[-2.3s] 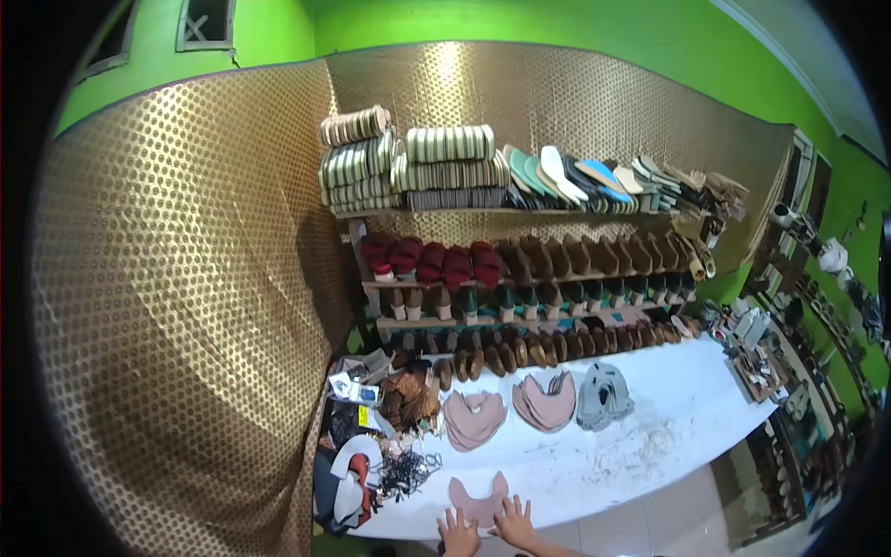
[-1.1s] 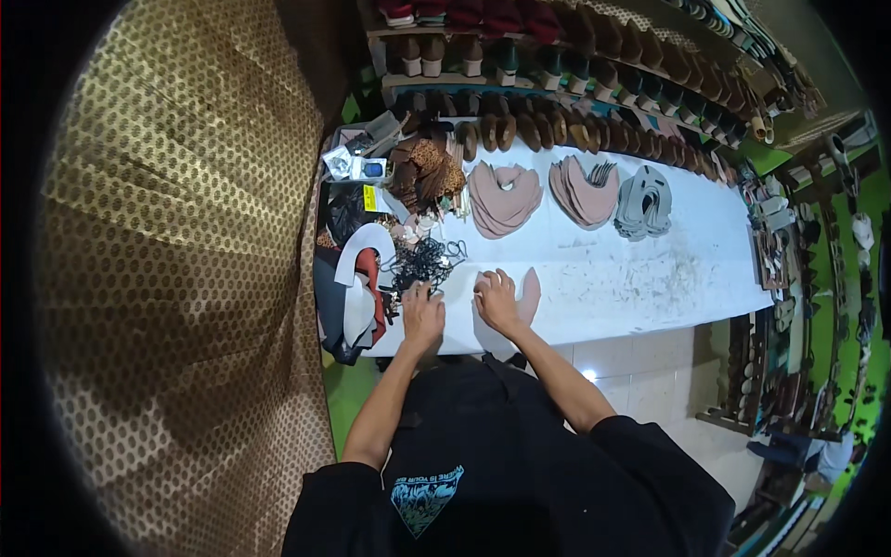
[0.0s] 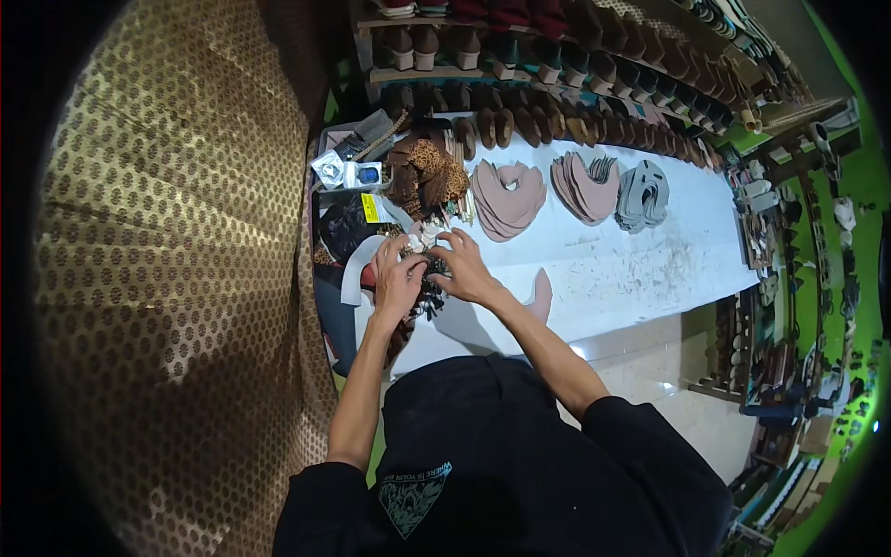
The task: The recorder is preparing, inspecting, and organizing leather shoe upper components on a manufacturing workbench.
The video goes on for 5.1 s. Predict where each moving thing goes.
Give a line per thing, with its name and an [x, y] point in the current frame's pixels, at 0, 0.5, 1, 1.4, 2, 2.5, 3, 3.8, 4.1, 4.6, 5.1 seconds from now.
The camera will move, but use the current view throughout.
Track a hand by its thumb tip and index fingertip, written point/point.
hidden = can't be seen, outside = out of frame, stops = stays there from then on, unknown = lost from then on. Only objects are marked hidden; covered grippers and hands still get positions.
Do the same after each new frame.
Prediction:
pink U-shaped leather shoe upper: [539, 306] [539, 306] [539, 306] [539, 306] [539, 306] [539, 306] [539, 306] [539, 306] [539, 306] [539, 306] [525, 318]
thin black reinforcement strip: hidden hidden [426, 245] [415, 229] [409, 230] [423, 235] [456, 250] [582, 293] [515, 306] [489, 284] [492, 285]
left hand: [422, 266]/[422, 259] [381, 219]/[379, 213] [392, 208]/[389, 203] [398, 223]/[397, 216] [406, 231]/[408, 219] [419, 242]/[419, 226] [454, 248]/[454, 248] [510, 297]/[502, 280] [501, 312]/[490, 288] [496, 310]/[488, 287] [497, 311]/[490, 278]
right hand: [440, 272]/[434, 253] [433, 257]/[426, 244] [434, 275]/[436, 266] [433, 246]/[432, 229] [426, 237]/[420, 227] [431, 235]/[431, 225] [462, 257]/[466, 236] [588, 298]/[593, 295] [519, 312]/[520, 307] [493, 284]/[495, 283] [493, 281]/[496, 280]

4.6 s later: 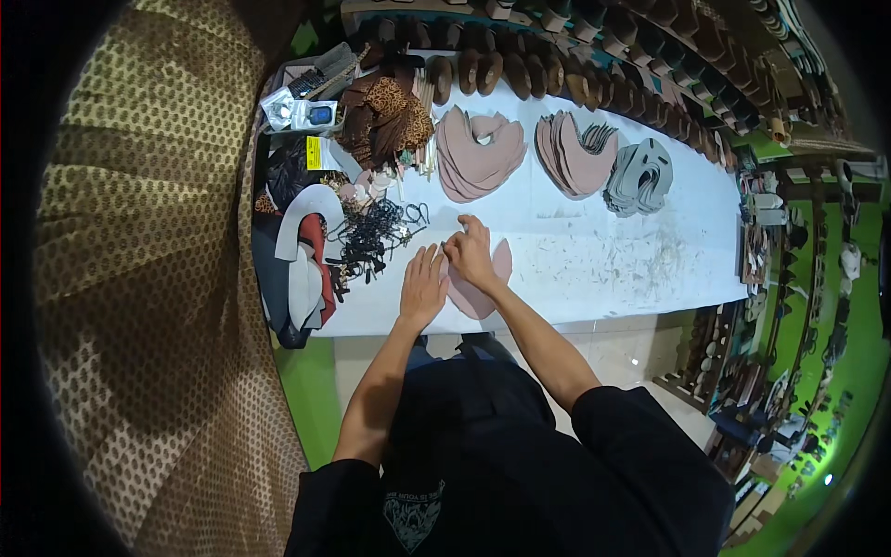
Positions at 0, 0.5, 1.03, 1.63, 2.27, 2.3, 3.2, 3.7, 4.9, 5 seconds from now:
thin black reinforcement strip: [444, 248] [446, 250] [507, 292] [459, 260] [456, 258] [455, 257] [454, 262] [456, 274] stops
left hand: [446, 279]/[440, 252] [447, 280]/[443, 243] [444, 276]/[444, 242] [447, 260]/[442, 244] [445, 260]/[442, 244] [445, 260]/[442, 244] [442, 271]/[448, 248] [450, 265]/[447, 249] [452, 262]/[443, 240] [447, 257]/[439, 240]
right hand: [448, 249]/[451, 247] [449, 245]/[452, 244] [448, 249]/[456, 243] [465, 269]/[470, 257] [460, 259]/[463, 257] [459, 259]/[462, 258] [458, 267]/[467, 261] [459, 283]/[467, 279] [474, 281]/[481, 277] [472, 281]/[479, 278]

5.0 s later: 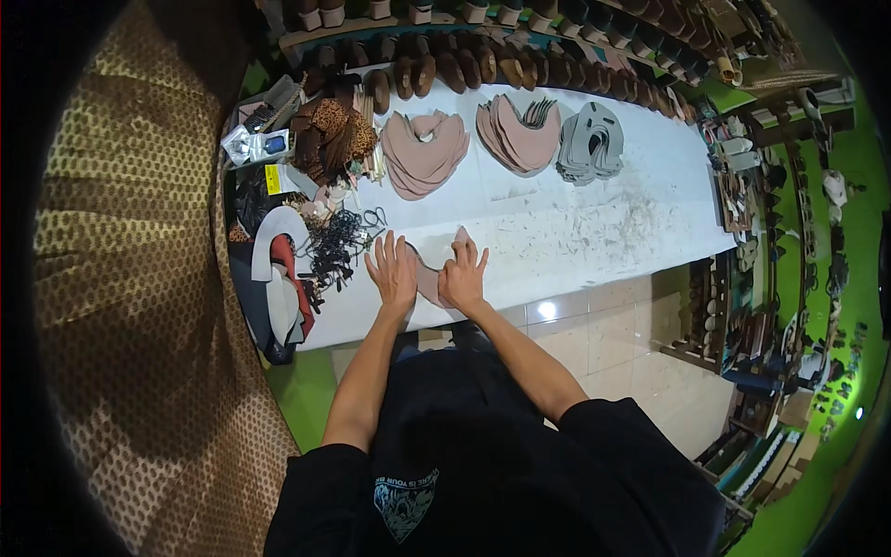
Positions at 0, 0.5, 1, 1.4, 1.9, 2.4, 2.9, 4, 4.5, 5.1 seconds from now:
pink U-shaped leather shoe upper: [430, 287] [443, 295] [448, 291] [450, 287] [445, 286] [456, 274] stops
thin black reinforcement strip: [432, 269] [440, 272] [444, 270] [444, 266] [437, 269] [453, 264] [456, 259] [453, 246] [454, 240] [454, 237]
left hand: [413, 254]/[403, 239] [434, 275]/[434, 271] [432, 271]/[433, 270] [430, 272]/[432, 271] [427, 276]/[419, 255] [447, 265]/[445, 264] [450, 266]/[449, 264] [454, 271]/[455, 257] [454, 275]/[454, 243] [454, 269]/[455, 244]
right hand: [442, 273]/[449, 270] [443, 277]/[450, 272] [450, 272]/[458, 269] [455, 265]/[461, 259] [453, 264]/[457, 258] [456, 266]/[461, 248] [466, 254]/[468, 246] [455, 238]/[456, 233] [455, 234]/[456, 230] [458, 229]/[464, 208]

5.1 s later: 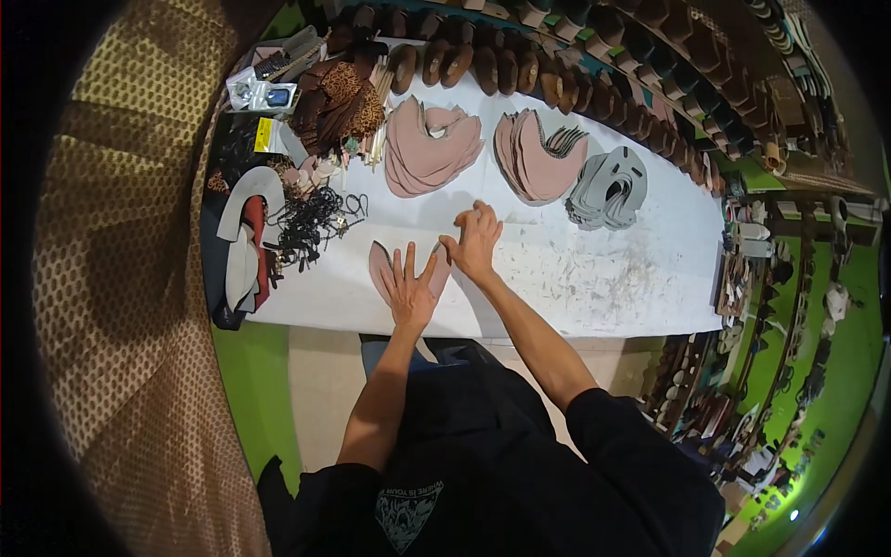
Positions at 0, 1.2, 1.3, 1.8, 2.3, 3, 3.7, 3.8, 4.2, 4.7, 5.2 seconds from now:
pink U-shaped leather shoe upper: [433, 283] [407, 290] [408, 289] [484, 248] [533, 177] [542, 176] stops
thin black reinforcement strip: [436, 246] [410, 275] [411, 275] [489, 235] [543, 161] hidden hidden hidden hidden hidden hidden
pink U-shaped leather shoe upper: [433, 149] [433, 149] [433, 149] [433, 149] [433, 149] [433, 149] [424, 127] [422, 124] [440, 65] [416, 142] [420, 230]
left hand: [427, 280]/[434, 254] [382, 261]/[379, 249] [382, 255]/[379, 250] [451, 215]/[449, 212] [489, 140]/[489, 118] [373, 201]/[371, 190] [413, 148]/[412, 97] [408, 161]/[401, 102] [410, 164]/[391, 103] [412, 123]/[418, 106] [396, 237]/[398, 231]
right hand: [443, 240]/[455, 220] [448, 269]/[454, 267] [450, 267]/[456, 266] [525, 252]/[530, 249] [578, 173]/[579, 168] [427, 179]/[430, 173] [445, 135]/[439, 129] [445, 131]/[440, 127] [477, 62]/[478, 54] [447, 131]/[447, 124] [438, 240]/[436, 234]

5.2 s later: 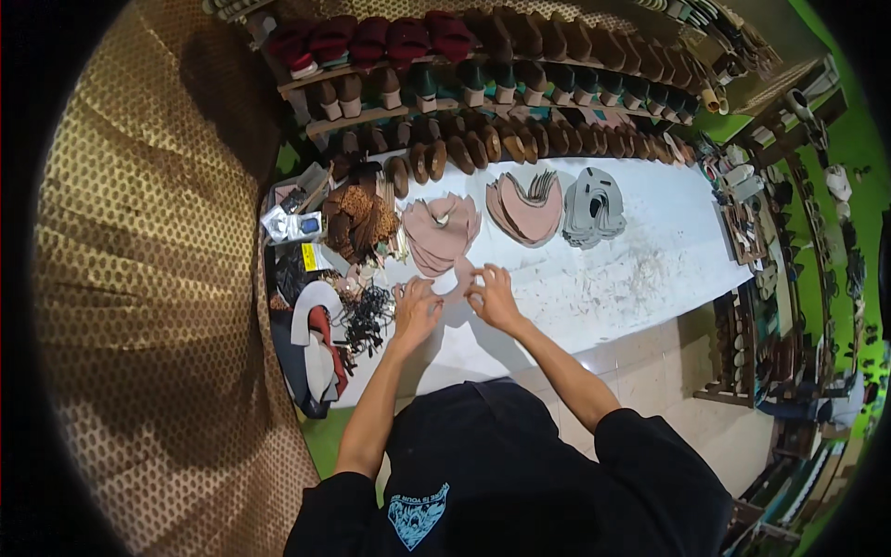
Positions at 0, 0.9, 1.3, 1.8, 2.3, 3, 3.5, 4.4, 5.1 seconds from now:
pink U-shaped leather shoe upper: [454, 292] [459, 357] [468, 352] [444, 351] stops
left hand: [439, 308]/[439, 303] [443, 374]/[444, 367] [401, 367]/[400, 358] [348, 335]/[347, 327] [339, 316]/[337, 307] [329, 288]/[328, 282] [324, 288]/[321, 281] [309, 277]/[311, 280] [299, 268]/[301, 267]
right hand: [472, 299]/[469, 295] [465, 369]/[467, 359] [434, 355]/[435, 349] [387, 313]/[380, 302] [370, 298]/[364, 296] [339, 280]/[328, 274] [327, 284]/[332, 275] [322, 291]/[320, 283] [316, 295]/[320, 276]

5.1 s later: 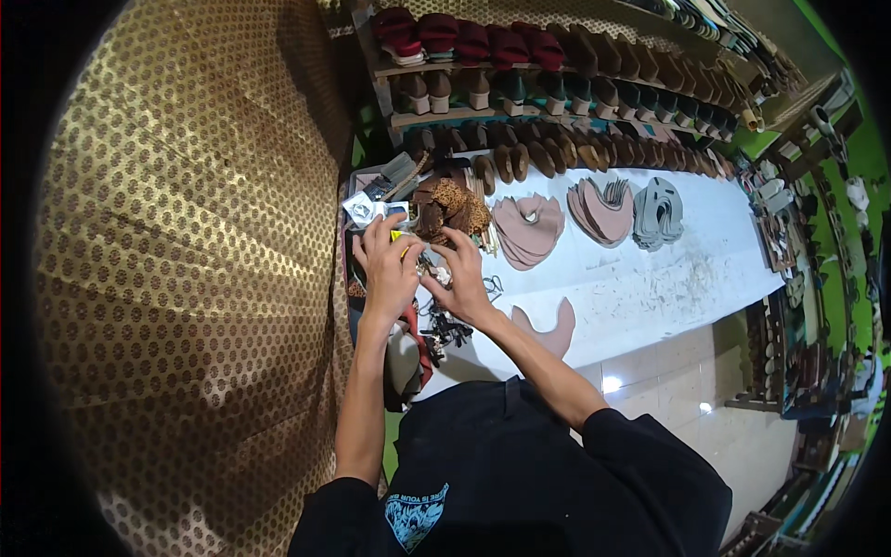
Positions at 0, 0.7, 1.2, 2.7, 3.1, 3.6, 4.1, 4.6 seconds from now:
thin black reinforcement strip: [423, 256] [426, 279] [427, 274] [513, 312] [512, 314] [514, 314] [519, 317] [523, 327]
left hand: [415, 246]/[414, 246] [407, 247]/[407, 248] [408, 249]/[406, 248] [514, 337]/[507, 317] [513, 333]/[508, 311] [511, 334]/[510, 308] [516, 319]/[508, 309] [517, 317]/[508, 310]
right hand: [424, 277]/[433, 257] [441, 299]/[443, 294] [449, 313]/[452, 291] [519, 319]/[520, 317] [516, 316]/[517, 315] [515, 314]/[519, 312] [527, 327]/[532, 328] [528, 336]/[531, 337]

